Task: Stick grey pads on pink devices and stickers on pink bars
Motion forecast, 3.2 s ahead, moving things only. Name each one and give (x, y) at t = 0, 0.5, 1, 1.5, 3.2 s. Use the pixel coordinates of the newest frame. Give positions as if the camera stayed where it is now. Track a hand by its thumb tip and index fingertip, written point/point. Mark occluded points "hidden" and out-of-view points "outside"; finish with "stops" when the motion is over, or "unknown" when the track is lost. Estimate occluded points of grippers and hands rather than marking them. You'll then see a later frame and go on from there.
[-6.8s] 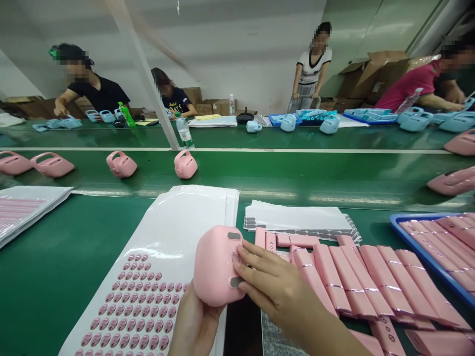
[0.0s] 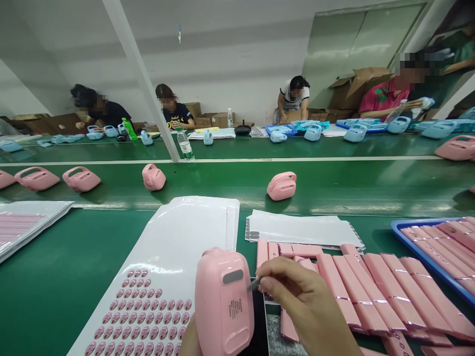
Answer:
pink device with handle: (223, 301) (207, 292) (209, 292) (210, 291) (252, 218)
grey oblong pad: (233, 277) (214, 265) (218, 265) (220, 266) hidden
grey oblong pad: (254, 285) (235, 324) (235, 324) (236, 323) hidden
left hand: (207, 279)/(219, 272) (217, 299)/(207, 291) (215, 300)/(210, 274) (220, 299)/(216, 278) (242, 198)/(242, 201)
right hand: (259, 276)/(254, 277) (243, 311)/(249, 318) (241, 304)/(245, 315) (240, 305)/(246, 315) (297, 249)/(286, 237)

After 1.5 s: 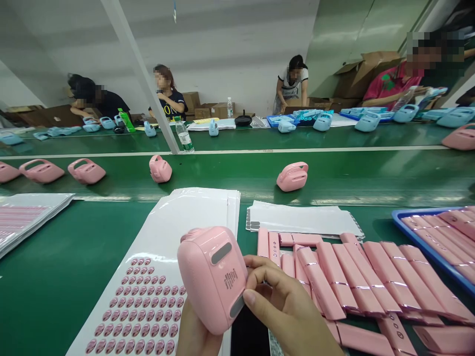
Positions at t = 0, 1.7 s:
pink device with handle: (212, 277) (253, 208)
left hand: (221, 284)/(217, 265) (243, 188)/(242, 191)
right hand: (241, 289)/(247, 299) (298, 237)/(287, 226)

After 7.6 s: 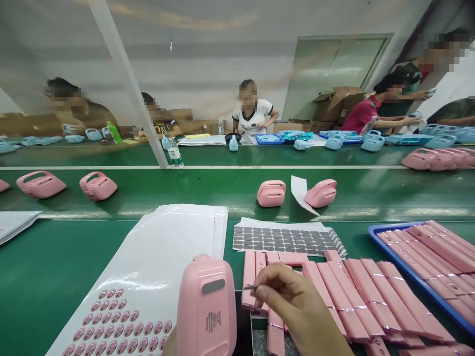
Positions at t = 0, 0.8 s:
grey oblong pad: (213, 286) (221, 276)
grey oblong pad: (251, 288) (226, 348)
left hand: (198, 284)/(207, 278) (206, 293)/(212, 281)
right hand: (253, 283)/(255, 290) (239, 337)/(236, 346)

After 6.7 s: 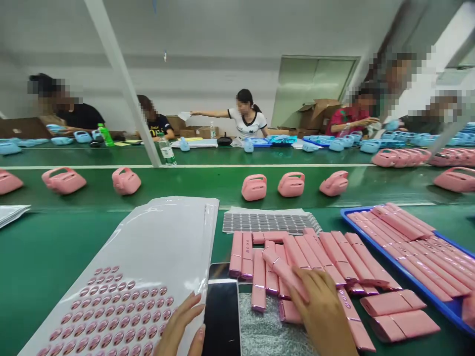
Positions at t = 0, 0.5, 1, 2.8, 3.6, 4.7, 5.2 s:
pink bar: (286, 274) (217, 308) (125, 354) (138, 326) (156, 237) stops
pink bar: (236, 254) (236, 254) (236, 254) (233, 250) (124, 296) hidden (180, 341)
right hand: (297, 286)/(288, 273) (165, 323)/(158, 315) (168, 291)/(167, 279) (213, 267)/(211, 262) (163, 279)/(168, 259) (164, 281)/(175, 270) (169, 288)/(179, 276)

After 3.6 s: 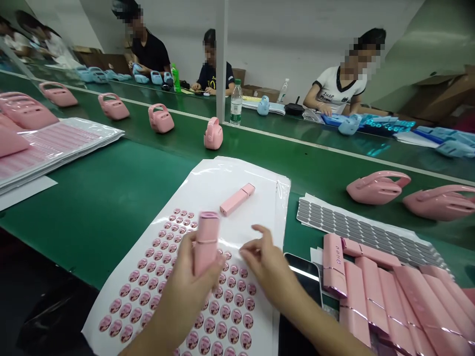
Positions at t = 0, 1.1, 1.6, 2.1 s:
pink bar: (206, 247) hidden (256, 318) hidden
round pink sticker: hidden (266, 279) (268, 289) (274, 293)
right hand: (248, 251)/(251, 230) (271, 266)/(289, 261) (279, 278)/(296, 272) (286, 283)/(294, 275)

